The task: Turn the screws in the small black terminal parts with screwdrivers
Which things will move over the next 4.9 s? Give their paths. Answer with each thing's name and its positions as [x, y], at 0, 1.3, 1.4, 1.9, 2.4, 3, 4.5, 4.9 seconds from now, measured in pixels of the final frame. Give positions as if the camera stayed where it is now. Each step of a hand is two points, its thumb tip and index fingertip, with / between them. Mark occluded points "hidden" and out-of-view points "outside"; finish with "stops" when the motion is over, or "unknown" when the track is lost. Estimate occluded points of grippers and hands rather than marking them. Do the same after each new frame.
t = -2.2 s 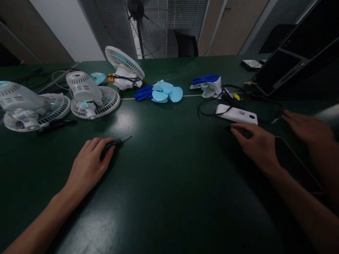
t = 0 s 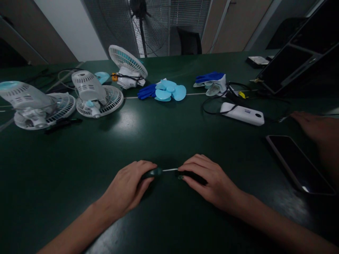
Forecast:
green-handled screwdriver: [156, 172] [149, 168] stops
small black terminal part: [188, 176] [229, 130] stops
left hand: [148, 177]/[155, 167] [150, 172]/[149, 169] stops
right hand: [186, 178]/[177, 171] [184, 195]/[172, 181] [194, 176]/[182, 162] [232, 134]/[230, 124] [234, 132]/[233, 130] [249, 125]/[248, 122] [246, 132]/[241, 127] [253, 128]/[249, 125]

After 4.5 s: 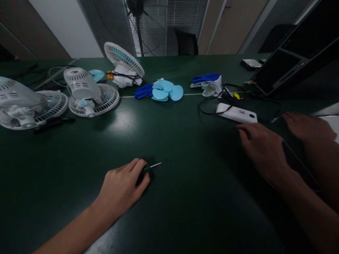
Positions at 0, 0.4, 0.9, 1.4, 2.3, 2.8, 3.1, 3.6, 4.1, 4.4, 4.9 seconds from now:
green-handled screwdriver: [146, 169] [145, 170] [145, 170] [145, 170] [145, 169] [145, 170] [145, 169] [145, 169] [145, 170] [151, 171] [157, 180]
small black terminal part: [225, 130] [225, 130] [225, 130] [225, 130] [225, 130] [225, 130] [225, 130] [225, 130] [230, 129] [200, 150] [185, 178]
left hand: [146, 173]/[145, 170] [146, 173]/[146, 169] [146, 172]/[146, 169] [147, 172]/[146, 169] [146, 173]/[146, 169] [146, 173]/[146, 169] [147, 172]/[146, 168] [146, 173]/[146, 169] [147, 173]/[146, 167] [148, 177]/[152, 168] [150, 185]/[161, 174]
right hand: [241, 132]/[236, 127] [247, 128]/[244, 125] [245, 127]/[242, 123] [240, 128]/[236, 123] [234, 129]/[232, 123] [231, 130]/[229, 124] [229, 131]/[228, 124] [228, 132]/[228, 125] [230, 130]/[231, 127] [203, 154]/[199, 148] [185, 182]/[180, 176]

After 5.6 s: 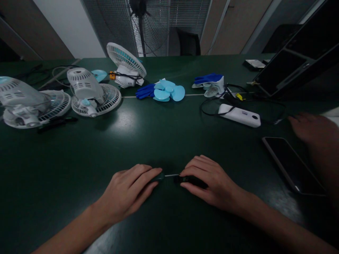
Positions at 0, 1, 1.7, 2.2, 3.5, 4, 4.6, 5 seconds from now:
small black terminal part: [185, 181] [209, 147] [231, 129] [231, 129] [231, 129] [232, 129] [203, 149] [187, 180]
right hand: [185, 185]/[180, 178] [214, 151]/[207, 143] [240, 137]/[246, 139] [248, 135]/[252, 135] [236, 131]/[234, 125] [233, 132]/[232, 126] [205, 154]/[199, 146] [187, 184]/[179, 177]

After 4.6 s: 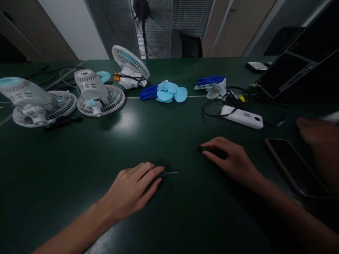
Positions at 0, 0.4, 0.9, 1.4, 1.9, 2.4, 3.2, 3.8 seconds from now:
green-handled screwdriver: [162, 174] [163, 182] [167, 184] stops
small black terminal part: [206, 150] [190, 179] [191, 185] [191, 184] [229, 132] stops
left hand: [157, 182]/[164, 169] [156, 187]/[165, 175] [161, 191]/[170, 180] stops
right hand: [208, 154]/[202, 147] [190, 183]/[183, 176] [189, 190]/[181, 182] [192, 189]/[183, 181] [230, 137]/[225, 129] [239, 133]/[241, 126] [236, 140]/[238, 139] [248, 132]/[247, 127]

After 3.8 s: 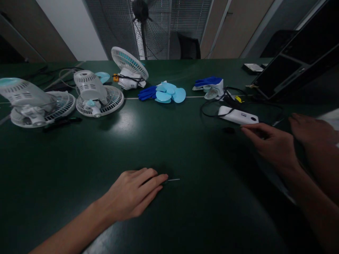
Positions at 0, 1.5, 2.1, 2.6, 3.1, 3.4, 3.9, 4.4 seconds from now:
green-handled screwdriver: [164, 181] [164, 181] [161, 175] [163, 181] [161, 174] [161, 173] [165, 181] [166, 182]
small black terminal part: [228, 130] [229, 129] [197, 159] [187, 178] stops
left hand: [157, 189]/[168, 177] [158, 189]/[168, 178] [156, 183]/[165, 171] [156, 187]/[167, 177] [155, 181]/[163, 169] [155, 180]/[163, 167] [158, 186]/[169, 177] [158, 188]/[170, 178]
right hand: [244, 131]/[243, 127] [231, 131]/[233, 123] [200, 162]/[194, 155] [188, 183]/[180, 176] stops

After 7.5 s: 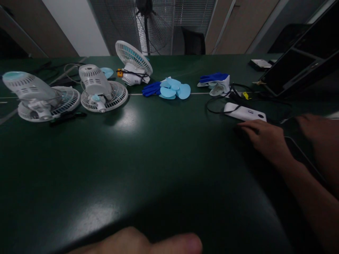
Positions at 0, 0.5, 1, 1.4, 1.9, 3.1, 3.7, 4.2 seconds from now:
green-handled screwdriver: hidden hidden hidden [164, 203] [144, 172] [145, 171] [146, 170] [154, 170]
small black terminal part: [239, 131] [239, 131] [239, 131] [239, 131] [239, 131] [239, 131] [241, 127] [205, 148]
right hand: [244, 127]/[239, 125] [246, 127]/[247, 124] [237, 130]/[236, 127] [238, 129]/[237, 127] [249, 126]/[248, 123] [245, 127]/[245, 123] [238, 128]/[237, 125] [203, 155]/[195, 144]

